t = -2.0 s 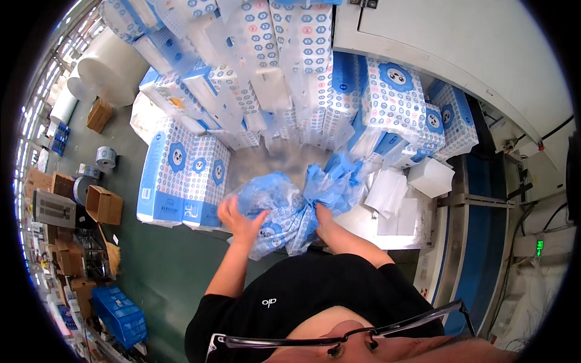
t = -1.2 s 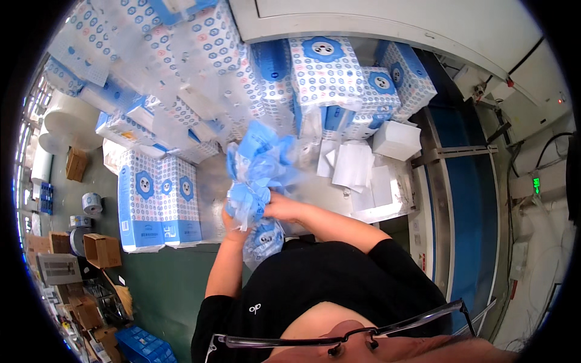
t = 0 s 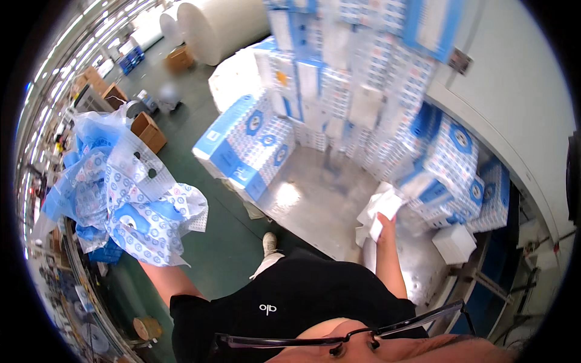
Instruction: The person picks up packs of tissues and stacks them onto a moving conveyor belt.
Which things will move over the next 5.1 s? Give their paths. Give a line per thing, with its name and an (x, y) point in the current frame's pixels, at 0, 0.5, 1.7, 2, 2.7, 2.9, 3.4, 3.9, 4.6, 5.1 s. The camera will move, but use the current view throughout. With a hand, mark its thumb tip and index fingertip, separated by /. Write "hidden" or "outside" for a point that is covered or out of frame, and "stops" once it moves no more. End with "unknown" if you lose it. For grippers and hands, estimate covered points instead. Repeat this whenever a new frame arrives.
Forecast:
bunch of crumpled blue plastic wrappers: (123, 191) (166, 140) (242, 150) stops
loose white tissue sheets: (379, 211) (334, 182) (335, 192) (277, 144) (244, 150) (231, 171) (220, 161) (230, 94) (117, 133) hidden
left hand: (147, 194)/(148, 189) (187, 141)/(187, 138) (239, 147)/(240, 147) (190, 177)/(219, 121) (259, 195)/(278, 179) (230, 196)/(262, 196) (228, 197)/(256, 167) (249, 113)/(251, 92) (146, 122)/(131, 108) (230, 113)/(237, 113)
right hand: (378, 214)/(385, 203) (345, 182)/(343, 171) (337, 202)/(339, 196) (268, 161)/(304, 144) (268, 158)/(268, 129) (269, 154)/(250, 111) (231, 151)/(245, 130) (228, 86)/(233, 84) (263, 135)/(275, 124) (260, 177)/(265, 175)

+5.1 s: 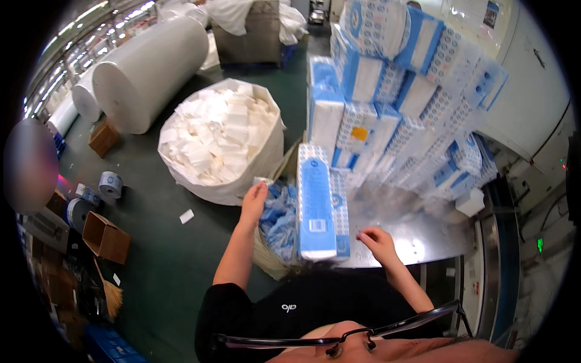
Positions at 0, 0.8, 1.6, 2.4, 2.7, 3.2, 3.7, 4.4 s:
pack of white tissues: (316, 201) (398, 226) (420, 223) (430, 227) (428, 228) (432, 228) (438, 227) (430, 235)
pack of white tissues: (340, 216) (340, 216) (337, 218) (380, 226) stops
blue and white tissue pack: hidden (321, 224) (323, 202) (370, 217) stops
blue printed plastic wrapper: hidden hidden hidden hidden hidden (436, 215) (439, 214) (433, 249)
left hand: (265, 185)/(266, 182) (391, 247)/(373, 227) (330, 227)/(301, 202) (414, 219)/(408, 208) (415, 222)/(409, 214) (451, 249)/(444, 252) (417, 213)/(409, 203) (392, 241)/(385, 242)
right hand: (360, 237)/(359, 233) (408, 246)/(400, 211) (423, 237)/(415, 220) (409, 222)/(400, 214) (455, 233)/(446, 225) (438, 206)/(437, 208) (454, 214)/(449, 219) (451, 230)/(450, 227)

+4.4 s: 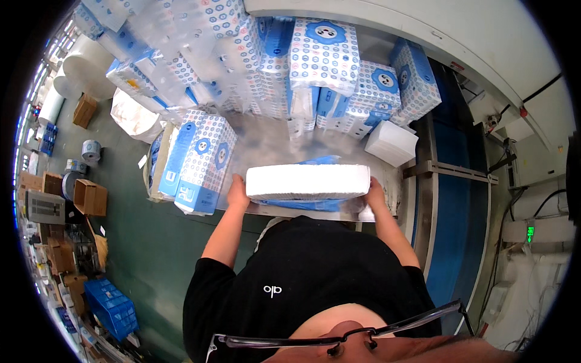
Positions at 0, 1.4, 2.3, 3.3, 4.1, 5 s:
pack of white tissues: (308, 181) (321, 187) (441, 246) hidden hidden hidden
pack of white tissues: (206, 165) (206, 165) (206, 165) (212, 162) (289, 181) (280, 182)
blue and white tissue pack: (180, 154) (180, 154) hidden (181, 152) (205, 159) (213, 163)
blue printed plastic wrapper: (309, 203) (321, 144) stops
left hand: (250, 181)/(245, 181) (287, 203)/(283, 189) (438, 248)/(423, 232) (211, 167)/(195, 162) (203, 187)/(183, 169) (327, 210)/(316, 194)
right hand: (360, 183)/(364, 178) (349, 208)/(364, 189) (459, 249)/(465, 249) (345, 180)/(346, 172) (308, 194)/(294, 156) (325, 170)/(330, 170)

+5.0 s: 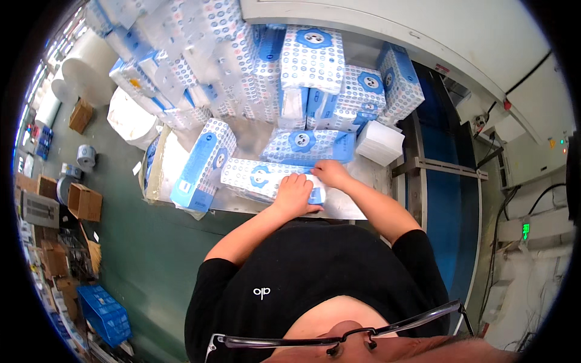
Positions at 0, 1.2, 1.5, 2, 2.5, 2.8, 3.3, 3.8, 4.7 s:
pack of white tissues: (271, 181) (299, 187) (299, 187) (302, 196) (306, 191) (312, 188) (435, 189) (461, 237) (460, 285)
blue printed plastic wrapper: hidden (295, 208) (300, 167) stops
left hand: (317, 207)/(305, 191) (243, 187)/(239, 185) (248, 179)/(250, 181) (262, 178)/(256, 173) (264, 205)/(257, 188) (269, 199)/(261, 183) (366, 178)/(367, 154) (445, 228)/(435, 204) (295, 160)/(286, 143)
right hand: (313, 170)/(319, 170) (346, 196)/(350, 191) (347, 182)/(339, 183) (351, 161)/(346, 168) (335, 210)/(353, 192) (335, 207)/(357, 185) (425, 208)/(441, 199) (462, 244)/(466, 242) (459, 208)/(457, 207)

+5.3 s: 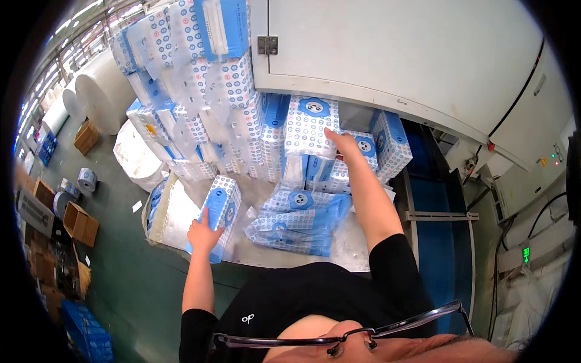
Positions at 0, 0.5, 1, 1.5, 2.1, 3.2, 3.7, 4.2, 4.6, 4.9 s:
dotted tissue pack with panda logo: (311, 127) (358, 141) (360, 142) (358, 125) stops
pack of white tissues: (294, 171) (294, 171) (294, 171) (322, 148) (305, 208) (283, 238) (305, 242) (275, 228) (289, 238) (295, 242)
clear and blue plastic wrapper: hidden hidden hidden hidden hidden hidden hidden (274, 238) (287, 256) (291, 259)
left hand: (222, 231)/(205, 209) (221, 231)/(203, 210) (223, 229)/(205, 208) (223, 221)/(205, 202) (306, 213)/(283, 179) (254, 218)/(253, 215) (285, 233)/(279, 224) (301, 261)/(288, 262) (257, 233)/(252, 227) (241, 220)/(243, 226)
right hand: (327, 131)/(332, 139) (382, 158)/(383, 150) (376, 153)/(385, 147) (329, 155)/(332, 170) (303, 268)/(298, 258) (268, 232)/(266, 224) (346, 242)/(344, 233) (314, 208)/(316, 210) (324, 228)/(324, 228) (335, 238)/(333, 237)

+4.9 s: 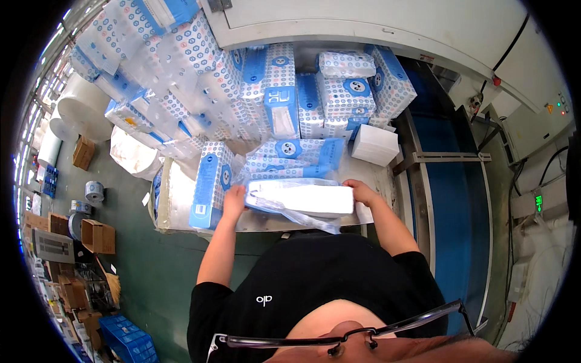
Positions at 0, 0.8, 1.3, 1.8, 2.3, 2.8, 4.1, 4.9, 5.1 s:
pack of white tissues: (300, 199) (311, 213) (310, 210) (310, 202) (383, 194) (452, 226) hidden hidden hidden
blue and white tissue pack: (281, 91) (281, 91) (281, 91) (281, 91) (281, 91) (281, 91) (288, 96) (328, 198) (321, 194)
clear and blue plastic wrapper: (300, 218) (307, 196) (308, 179) (308, 179) (308, 179) (308, 179) (308, 179) (299, 170) (287, 172)
left hand: (241, 186)/(244, 192) (257, 195)/(260, 199) (273, 202)/(260, 188) (276, 222)/(262, 202) (347, 200)/(344, 170) (451, 219)/(436, 196) (283, 224)/(276, 215) (275, 167)/(286, 176) (290, 177)/(288, 179)
right hand: (342, 189)/(340, 189) (348, 189)/(346, 191) (352, 174)/(349, 178) (347, 218)/(360, 195) (413, 213)/(424, 199) (474, 230)/(477, 227) (295, 85)/(304, 91) (360, 189)/(358, 185) (320, 191)/(315, 179)

